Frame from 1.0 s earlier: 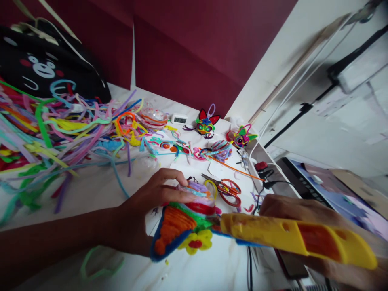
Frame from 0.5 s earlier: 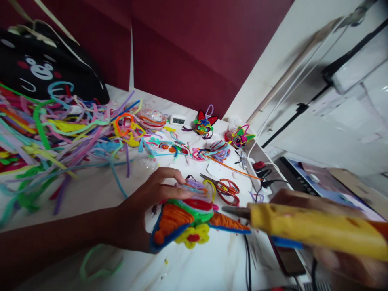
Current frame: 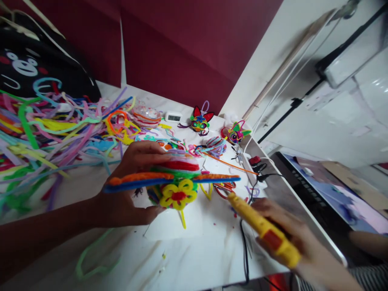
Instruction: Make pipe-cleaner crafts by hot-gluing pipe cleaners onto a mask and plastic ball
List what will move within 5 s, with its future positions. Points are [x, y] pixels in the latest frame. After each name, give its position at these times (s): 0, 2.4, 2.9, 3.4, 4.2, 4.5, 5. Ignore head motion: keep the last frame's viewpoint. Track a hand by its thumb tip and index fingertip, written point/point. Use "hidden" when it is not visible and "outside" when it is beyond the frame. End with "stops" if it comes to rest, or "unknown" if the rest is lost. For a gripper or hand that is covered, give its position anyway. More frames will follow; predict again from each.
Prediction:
colorful pipe-cleaner mask ball with orange ears and yellow flower: [173, 183] hidden hidden [180, 201] stops
yellow hot glue gun: [267, 230] [205, 235] stops
yellow pipe-cleaner loop: [206, 190] [223, 166] [235, 174] [216, 180] [212, 185] [214, 184] [216, 191]
right hand: [254, 239]/[245, 221] [231, 166]/[229, 164] [254, 177]/[252, 169] [234, 188]/[233, 175] [224, 191]/[223, 178] [212, 200]/[208, 183] [204, 202]/[199, 196]

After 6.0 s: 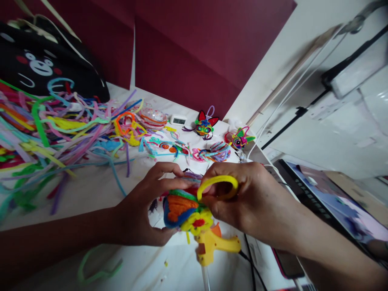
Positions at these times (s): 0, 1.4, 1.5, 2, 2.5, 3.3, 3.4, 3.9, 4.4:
yellow pipe-cleaner loop: [218, 189] [215, 176] [214, 176] [214, 173] [214, 173] [213, 177] stops
right hand: [212, 202]/[207, 202] [222, 199]/[208, 179] [228, 197]/[212, 172] [215, 200]/[210, 192] [212, 199]/[204, 192] [208, 197]/[204, 196] [207, 195]/[203, 197] [204, 198]/[202, 201] [204, 200]/[200, 198]

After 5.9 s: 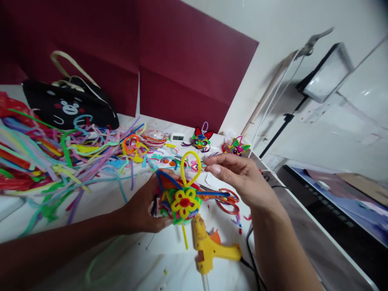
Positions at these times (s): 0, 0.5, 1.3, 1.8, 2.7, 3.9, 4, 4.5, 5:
colorful pipe-cleaner mask ball with orange ears and yellow flower: [181, 202] [187, 201] [182, 204] [182, 206] [183, 211] [184, 216] stops
yellow pipe-cleaner loop: [191, 168] [198, 168] [194, 169] [195, 171] [195, 175] [198, 181] stops
left hand: [170, 220]/[177, 180] [178, 221]/[184, 179] [169, 224]/[176, 182] [170, 228]/[178, 183] [169, 236]/[184, 190] [171, 238]/[186, 192] [170, 239]/[185, 193] [169, 239]/[185, 192] [170, 240]/[187, 196]
right hand: [209, 169]/[206, 166] [201, 168]/[202, 172] [199, 176]/[203, 183] [200, 183]/[199, 185] [200, 186]/[192, 185] [202, 174]/[186, 166] stops

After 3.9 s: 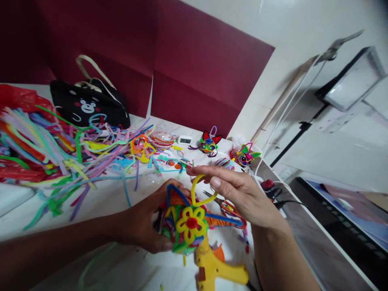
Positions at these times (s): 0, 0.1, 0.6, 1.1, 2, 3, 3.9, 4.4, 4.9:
left hand: [171, 249]/[190, 199] [170, 250]/[189, 200] [169, 251]/[189, 199] [169, 252]/[191, 204] [167, 258]/[192, 203] [166, 262]/[190, 205] [168, 260]/[192, 207] stops
right hand: [210, 182]/[193, 171] [210, 183]/[193, 172] [211, 183]/[194, 172] [210, 184]/[193, 172] [208, 186]/[191, 174] [208, 185]/[190, 176] [211, 186]/[194, 161] [218, 181]/[197, 160] [217, 184]/[197, 166]

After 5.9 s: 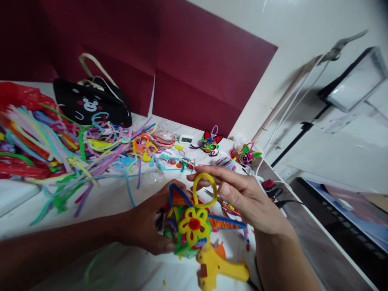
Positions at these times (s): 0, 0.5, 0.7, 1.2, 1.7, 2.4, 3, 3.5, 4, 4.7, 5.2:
colorful pipe-cleaner mask ball with orange ears and yellow flower: [190, 226] [189, 226] [189, 226] [189, 224] [189, 223] [191, 199] [210, 171] [206, 166] [204, 155] [220, 165] [223, 170]
yellow pipe-cleaner loop: [205, 190] [205, 189] [205, 190] [205, 190] [204, 188] [208, 165] [229, 141] [214, 141] [210, 133] [226, 145] [230, 152]
left hand: [175, 254]/[193, 207] [173, 249]/[191, 204] [173, 248]/[191, 207] [175, 247]/[193, 205] [175, 243]/[192, 205] [179, 219]/[191, 178] [203, 187]/[208, 156] [200, 180]/[203, 153] [200, 169]/[201, 147] [216, 178]/[215, 153] [218, 181]/[218, 159]
right hand: [216, 190]/[197, 171] [226, 186]/[198, 170] [226, 186]/[199, 172] [222, 187]/[197, 171] [221, 188]/[198, 170] [220, 176]/[202, 155] [244, 149]/[227, 136] [286, 150]/[265, 142] [292, 220]/[273, 200] [280, 256]/[267, 237] unknown

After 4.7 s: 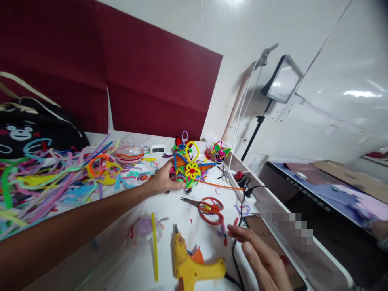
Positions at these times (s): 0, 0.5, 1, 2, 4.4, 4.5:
colorful pipe-cleaner mask ball with orange ears and yellow flower: [189, 172] [194, 176] [196, 173] [171, 167] [167, 169] [167, 169]
yellow pipe-cleaner loop: [192, 152] [197, 157] [200, 151] [173, 142] [170, 148] [170, 148]
pastel striped pipe-cleaner craft piece: hidden hidden hidden [197, 167] [204, 152] [204, 152]
left hand: [186, 186]/[183, 161] [190, 188]/[188, 166] [192, 187]/[190, 163] [167, 180]/[165, 156] [163, 181]/[163, 159] [163, 180]/[162, 159]

